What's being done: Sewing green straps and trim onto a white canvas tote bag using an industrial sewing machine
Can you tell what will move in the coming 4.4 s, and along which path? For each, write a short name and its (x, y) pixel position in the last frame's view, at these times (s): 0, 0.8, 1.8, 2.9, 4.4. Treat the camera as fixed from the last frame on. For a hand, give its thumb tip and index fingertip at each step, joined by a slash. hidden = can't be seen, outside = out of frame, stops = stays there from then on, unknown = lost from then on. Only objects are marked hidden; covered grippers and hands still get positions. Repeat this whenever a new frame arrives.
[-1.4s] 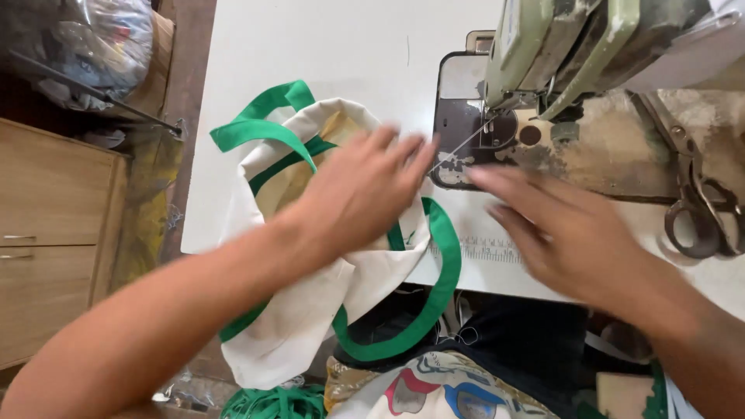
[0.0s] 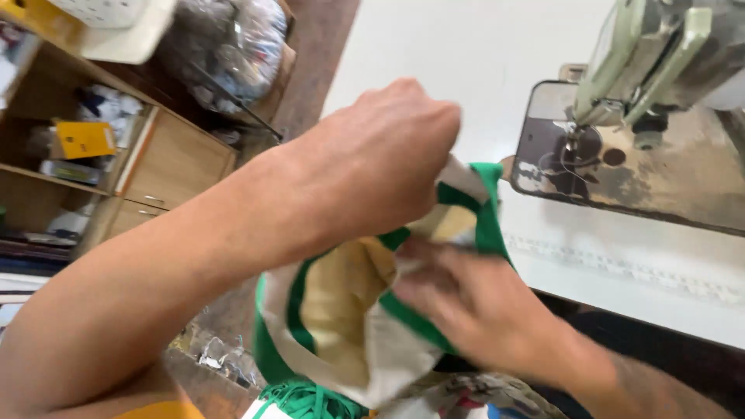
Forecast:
white canvas tote bag with green straps: (367, 285) (412, 155) (431, 99) (437, 82) (370, 194)
left hand: (383, 173)/(399, 175) outside outside outside (375, 203)/(352, 154)
right hand: (403, 286)/(398, 255) outside (425, 152)/(458, 208) (443, 118)/(450, 130) (466, 237)/(491, 226)

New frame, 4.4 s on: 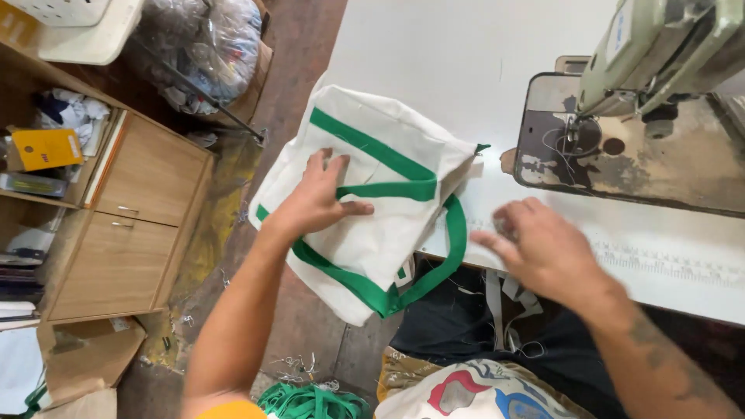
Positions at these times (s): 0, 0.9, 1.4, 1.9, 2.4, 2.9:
white canvas tote bag with green straps: (363, 198) (398, 212) (316, 210) (158, 347) (291, 229) (346, 244)
left hand: (373, 208)/(345, 158) (359, 155)/(311, 131) (222, 216)/(212, 172) (109, 329)/(105, 354) (239, 240)/(251, 235) (362, 305)/(350, 302)
right hand: (469, 237)/(491, 225) (507, 211)/(572, 142) (491, 194)/(467, 162) (408, 204)/(405, 169) (404, 215)/(398, 182) (447, 210)/(460, 204)

